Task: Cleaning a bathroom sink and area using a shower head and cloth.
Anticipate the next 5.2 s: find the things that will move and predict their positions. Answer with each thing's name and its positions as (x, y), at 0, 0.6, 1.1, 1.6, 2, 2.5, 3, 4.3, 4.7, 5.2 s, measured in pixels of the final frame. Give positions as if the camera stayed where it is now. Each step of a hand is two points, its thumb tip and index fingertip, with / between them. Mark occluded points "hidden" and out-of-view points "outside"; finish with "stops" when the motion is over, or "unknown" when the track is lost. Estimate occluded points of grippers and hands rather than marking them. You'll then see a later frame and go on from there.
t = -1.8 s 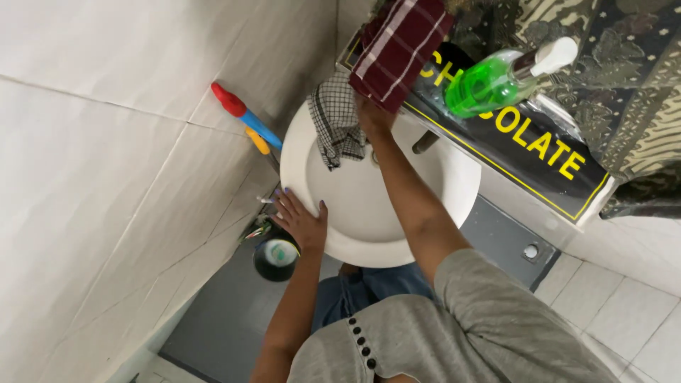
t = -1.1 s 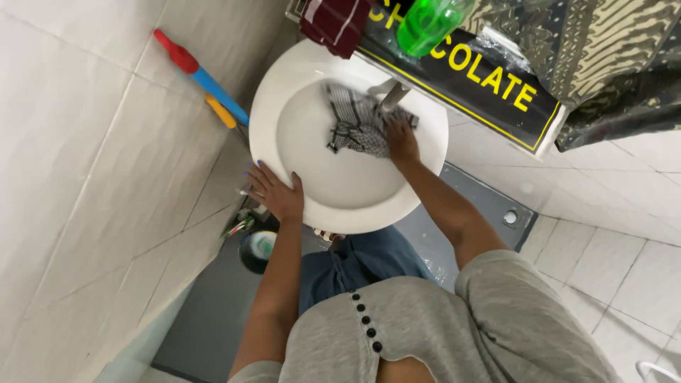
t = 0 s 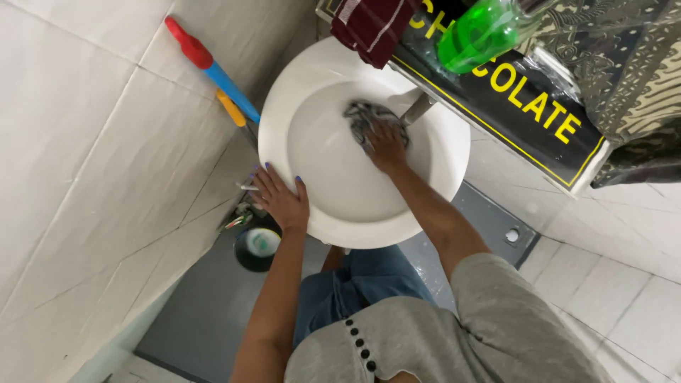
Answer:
black-and-white checkered cloth: (371, 121) (386, 165) (350, 189) (327, 186) (358, 168) (333, 156) (389, 115) (374, 214) (386, 224) (431, 180)
left hand: (297, 179)/(266, 165) (288, 212)/(261, 197) (277, 270)/(269, 256) (325, 236)/(309, 216) (339, 232)/(311, 206) (344, 235)/(314, 208) (343, 237)/(314, 209) (331, 277)/(297, 260) (340, 285)/(316, 268) (321, 245)/(297, 220)
right hand: (361, 149)/(361, 128) (379, 192)/(378, 177) (353, 203)/(356, 189) (335, 205)/(338, 193) (360, 187)/(363, 168) (328, 165)/(328, 153) (395, 135)/(388, 123) (379, 229)/(374, 215) (387, 240)/(382, 226) (427, 208)/(429, 187)

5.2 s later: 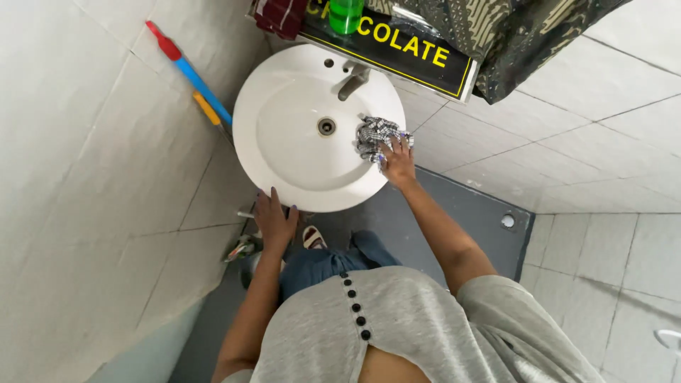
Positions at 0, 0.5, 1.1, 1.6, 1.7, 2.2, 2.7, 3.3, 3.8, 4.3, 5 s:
black-and-white checkered cloth: (378, 138) (372, 136) (374, 111) (311, 139) (303, 78) (262, 82) (315, 104) (287, 133) (279, 133) (347, 158) (269, 67)
left hand: (295, 206)/(272, 188) (303, 201)/(258, 173) (305, 204)/(260, 175) (291, 193)/(254, 172) (280, 192)/(249, 175) (269, 198)/(252, 187) (285, 192)/(254, 176) stops
right hand: (382, 163)/(379, 146) (371, 159)/(376, 139) (379, 127)/(384, 105) (326, 134)/(325, 123) (319, 94)/(324, 80) (279, 93)/(273, 80) (332, 117)/(322, 109) (297, 163)/(289, 146) (292, 147)/(281, 139) (345, 176)/(346, 160) (261, 92)/(265, 71)

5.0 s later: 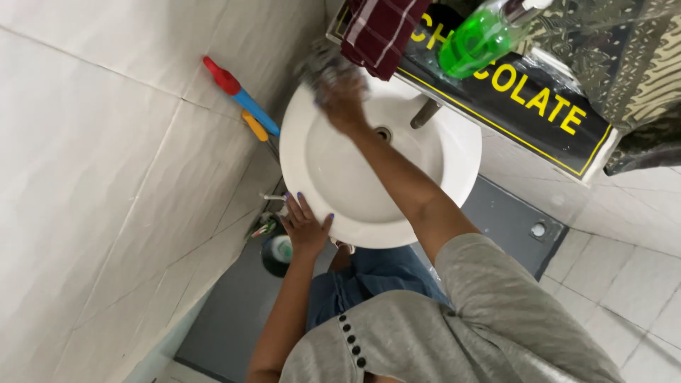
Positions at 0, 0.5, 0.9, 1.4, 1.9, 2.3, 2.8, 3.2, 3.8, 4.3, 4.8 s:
black-and-white checkered cloth: (330, 72) (368, 112) (338, 84) (312, 105) (397, 221) (336, 193) (350, 173) (366, 117) (336, 160) (328, 178) (412, 150)
left hand: (332, 217)/(298, 196) (314, 237)/(290, 219) (308, 241)/(292, 225) (308, 252)/(295, 238) (309, 232)/(298, 219) (317, 185)/(294, 169) (324, 188)/(294, 173) stops
right hand: (318, 103)/(325, 75) (367, 125)/(372, 116) (345, 112)/(336, 97) (321, 137)/(311, 115) (396, 227)/(400, 226) (330, 207)/(328, 189) (345, 208)/(340, 188) (383, 133)/(371, 119) (334, 187)/(334, 164) (331, 200)/(326, 187) (402, 171)/(399, 156)

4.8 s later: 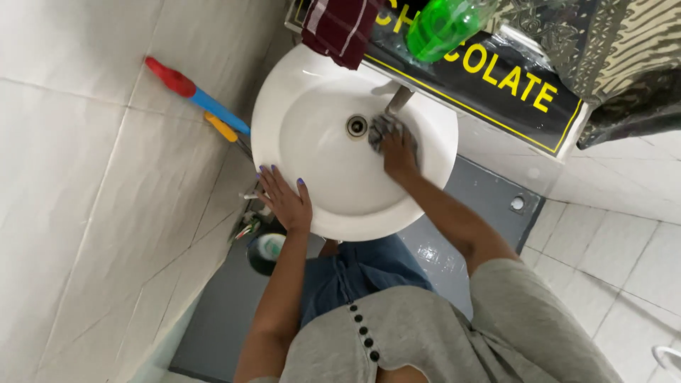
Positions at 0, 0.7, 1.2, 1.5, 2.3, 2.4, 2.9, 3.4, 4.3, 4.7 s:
black-and-white checkered cloth: (388, 133) (382, 170) (370, 206) (372, 214) (446, 220) (433, 201) (395, 223) (380, 208) (353, 206) (346, 211)
left hand: (299, 181)/(271, 167) (299, 184)/(269, 170) (305, 226)/(298, 210) (356, 222)/(352, 196) (305, 229)/(317, 208) (285, 198)/(319, 168) (314, 220)/(313, 211) (279, 264)/(283, 259) (295, 232)/(279, 225) (294, 231)/(293, 229)
right hand: (381, 155)/(376, 140) (378, 188)/(384, 182) (374, 196)/(367, 188) (389, 219)/(376, 206) (577, 207)/(562, 196) (581, 191)/(547, 176) (480, 204)/(483, 186) (500, 210)/(495, 201) (427, 204)/(429, 201) (402, 199)/(403, 191)

